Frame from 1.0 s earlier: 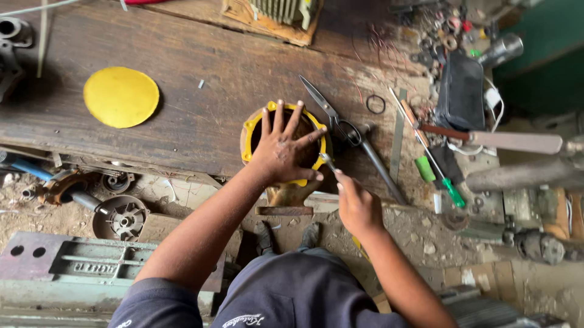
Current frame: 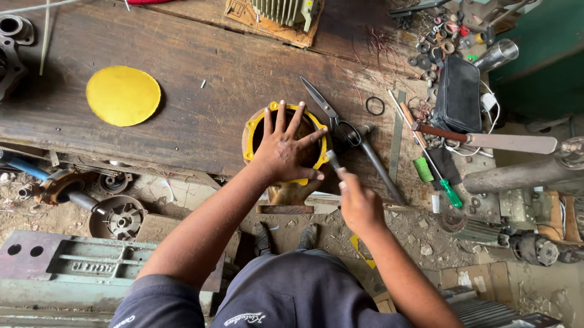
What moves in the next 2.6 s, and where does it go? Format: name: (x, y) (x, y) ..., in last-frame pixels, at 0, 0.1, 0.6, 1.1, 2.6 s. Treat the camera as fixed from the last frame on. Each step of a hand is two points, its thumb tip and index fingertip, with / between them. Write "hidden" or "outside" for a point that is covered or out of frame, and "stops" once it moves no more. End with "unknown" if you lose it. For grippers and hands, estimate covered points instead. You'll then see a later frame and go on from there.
small steel wrench: (338, 168) (335, 167) (335, 170) (337, 165) (305, 162)
left hand: (320, 180)/(327, 128) (321, 181)/(328, 129) (320, 181)/(326, 128) (320, 181)/(326, 128) (294, 155)/(310, 124)
right hand: (343, 184)/(342, 171) (341, 185)/(341, 171) (341, 185)/(341, 174) (343, 185)/(344, 173) (314, 173)/(312, 164)

